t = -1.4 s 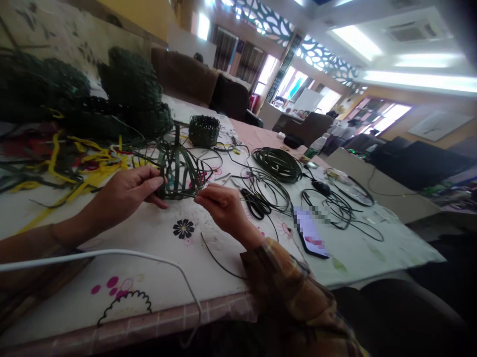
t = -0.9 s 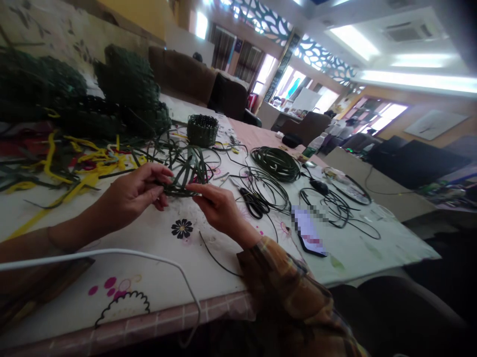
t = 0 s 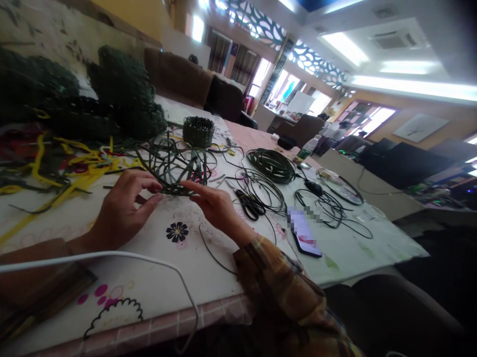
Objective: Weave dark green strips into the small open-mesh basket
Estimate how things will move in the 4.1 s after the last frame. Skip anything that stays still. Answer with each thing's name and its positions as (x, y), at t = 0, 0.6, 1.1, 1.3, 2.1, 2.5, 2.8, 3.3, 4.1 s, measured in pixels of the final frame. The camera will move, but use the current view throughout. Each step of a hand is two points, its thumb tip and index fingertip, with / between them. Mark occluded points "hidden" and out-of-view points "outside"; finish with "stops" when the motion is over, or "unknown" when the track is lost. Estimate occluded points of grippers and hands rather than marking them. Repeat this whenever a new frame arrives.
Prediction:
left hand: (161, 194)/(159, 187) (169, 188)/(168, 186) (166, 188)/(163, 188) (164, 188)/(159, 190) (161, 189)/(158, 189) (162, 189)/(156, 190) (162, 190)/(159, 190) (164, 191)/(159, 192) (166, 196)/(160, 200)
right hand: (191, 197)/(181, 184) (189, 196)/(179, 185) (182, 207)/(177, 206) (192, 196)/(192, 202) (189, 197)/(184, 198) (194, 196)/(189, 200) (194, 195)/(189, 199) (195, 195)/(190, 201) (196, 196)/(191, 204)

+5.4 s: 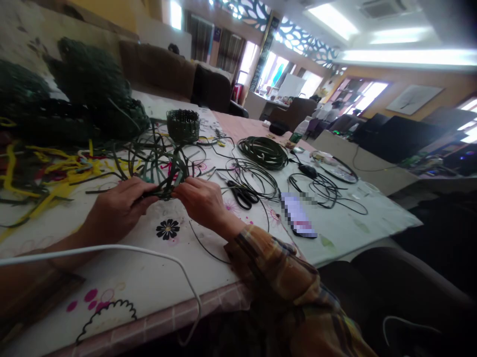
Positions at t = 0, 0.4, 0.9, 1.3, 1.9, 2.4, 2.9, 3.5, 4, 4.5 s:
unfinished dark green open-mesh basket: (159, 175) (163, 175) (164, 176) (166, 177) (162, 172) (157, 178) (160, 177) (163, 185) (169, 186) (162, 176)
long dark green weaving strip: (212, 256) (212, 256) (212, 256) (212, 256) (212, 256) (243, 193) (236, 133) (278, 141) (254, 248) (205, 268)
left hand: (157, 198)/(160, 188) (155, 193)/(154, 187) (155, 193)/(157, 190) (163, 198)/(162, 193) (153, 190)/(154, 187) (157, 196)/(162, 191) (153, 189)/(148, 209) (161, 196)/(157, 212) (166, 202)/(165, 211) (153, 191)/(154, 177)
right hand: (174, 189)/(178, 195) (176, 183)/(175, 185) (179, 183)/(178, 190) (178, 183)/(178, 188) (175, 190)/(179, 199) (179, 184)/(166, 172) (182, 185)/(169, 182) (182, 191)/(162, 183) (176, 181)/(176, 191) (181, 184)/(184, 197)

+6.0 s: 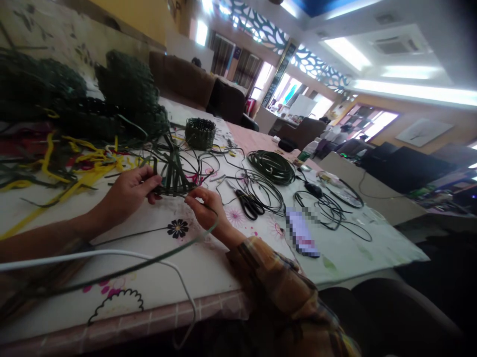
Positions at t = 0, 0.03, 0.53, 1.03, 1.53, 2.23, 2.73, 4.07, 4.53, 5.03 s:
unfinished dark green open-mesh basket: (171, 176) (171, 175) (171, 176) (173, 177) (181, 184) (171, 176) stops
long dark green weaving strip: (160, 258) (156, 254) (193, 292) (190, 292) (209, 297) (192, 284) (193, 287) (109, 253) (87, 183) (229, 197)
left hand: (165, 179)/(159, 185) (165, 178)/(159, 184) (170, 185)/(167, 185) (171, 190)/(166, 191) (182, 202)/(175, 207) (169, 185)/(165, 186) (177, 194)/(168, 200) (172, 188)/(167, 193) (174, 191)/(166, 198) (169, 184)/(163, 186)
right hand: (185, 198)/(188, 206) (185, 199)/(188, 206) (187, 196)/(190, 205) (196, 190)/(188, 178) (195, 195)/(194, 180) (182, 197)/(183, 200) (190, 201)/(178, 183) (184, 216)/(190, 213) (188, 197)/(184, 188) (196, 187)/(193, 187)

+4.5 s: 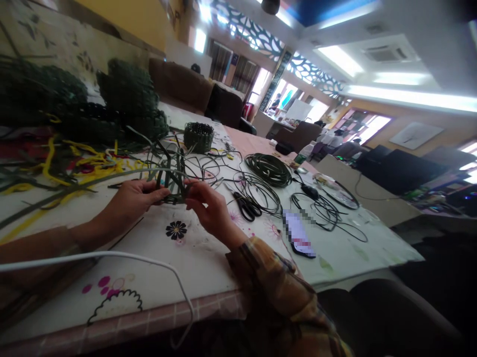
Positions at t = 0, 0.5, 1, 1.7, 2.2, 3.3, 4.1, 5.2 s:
long dark green weaving strip: (89, 184) (226, 198) (221, 301) (217, 301) (224, 307) (180, 297) (203, 302) (195, 299)
left hand: (172, 192)/(165, 200) (168, 186)/(162, 188) (164, 185)/(161, 183) (169, 196)/(168, 192) (168, 197)/(169, 193) (173, 195)/(170, 190) (174, 194)/(170, 189) (177, 195)/(174, 191)
right hand: (186, 198)/(182, 189) (195, 188)/(191, 189) (193, 191)/(190, 184) (180, 198)/(177, 204) (181, 196)/(183, 199) (183, 193)/(186, 198) (186, 187)/(192, 201) (182, 193)/(183, 207)

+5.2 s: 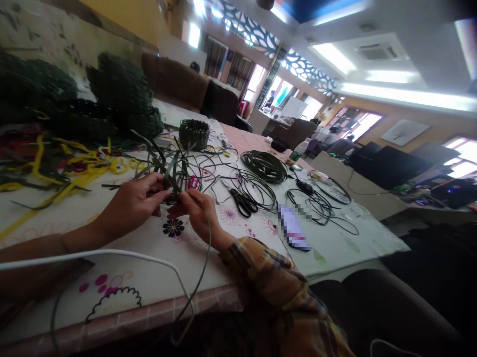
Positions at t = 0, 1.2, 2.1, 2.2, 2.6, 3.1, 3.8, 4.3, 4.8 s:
unfinished dark green open-mesh basket: (173, 178) (169, 181) (177, 182) (179, 184) (182, 190) (184, 190) (180, 189) (181, 187) (179, 185)
long dark green weaving strip: (194, 293) (157, 286) (212, 293) (211, 293) (211, 292) (213, 291) (198, 290) (205, 290) (163, 293)
left hand: (174, 192)/(171, 188) (167, 191)/(167, 190) (181, 205)/(179, 207) (180, 204)/(181, 203) (179, 202)/(180, 202) (180, 197)/(179, 198) (178, 193)/(175, 196) stops
right hand: (179, 190)/(180, 203) (185, 193)/(180, 189) (180, 201)/(190, 204) (181, 197)/(191, 199) (188, 189)/(193, 185) (187, 185)/(186, 188) (186, 188)/(190, 189) (188, 189)/(191, 189) (185, 198)/(180, 196)

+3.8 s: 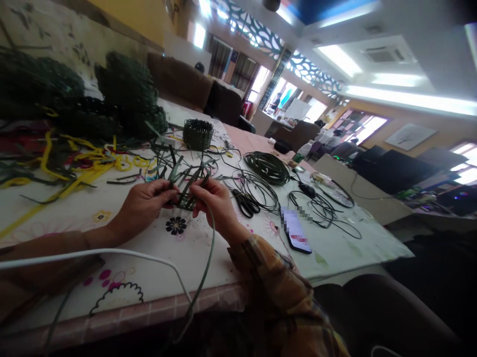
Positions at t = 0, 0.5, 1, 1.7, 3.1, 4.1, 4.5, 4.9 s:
unfinished dark green open-mesh basket: (183, 187) (184, 186) (183, 184) (177, 181) (180, 182) (180, 181) (183, 178) (187, 182)
long dark green weaving strip: (200, 288) (207, 288) (166, 290) (74, 208) (197, 289) (216, 292) (235, 289) (234, 286)
left hand: (182, 192)/(179, 195) (180, 191)/(178, 193) (182, 191)/(179, 194) (180, 189)/(177, 189) (183, 201)/(182, 200) (183, 192)/(177, 196) (164, 171)/(163, 160) (172, 186)/(175, 176)
right hand: (190, 187)/(193, 188) (192, 188)/(194, 188) (189, 196)/(184, 194) (180, 192)/(172, 183) (184, 183)/(185, 193) (177, 205)/(182, 206) (195, 194)/(200, 195) (197, 191)/(204, 193)

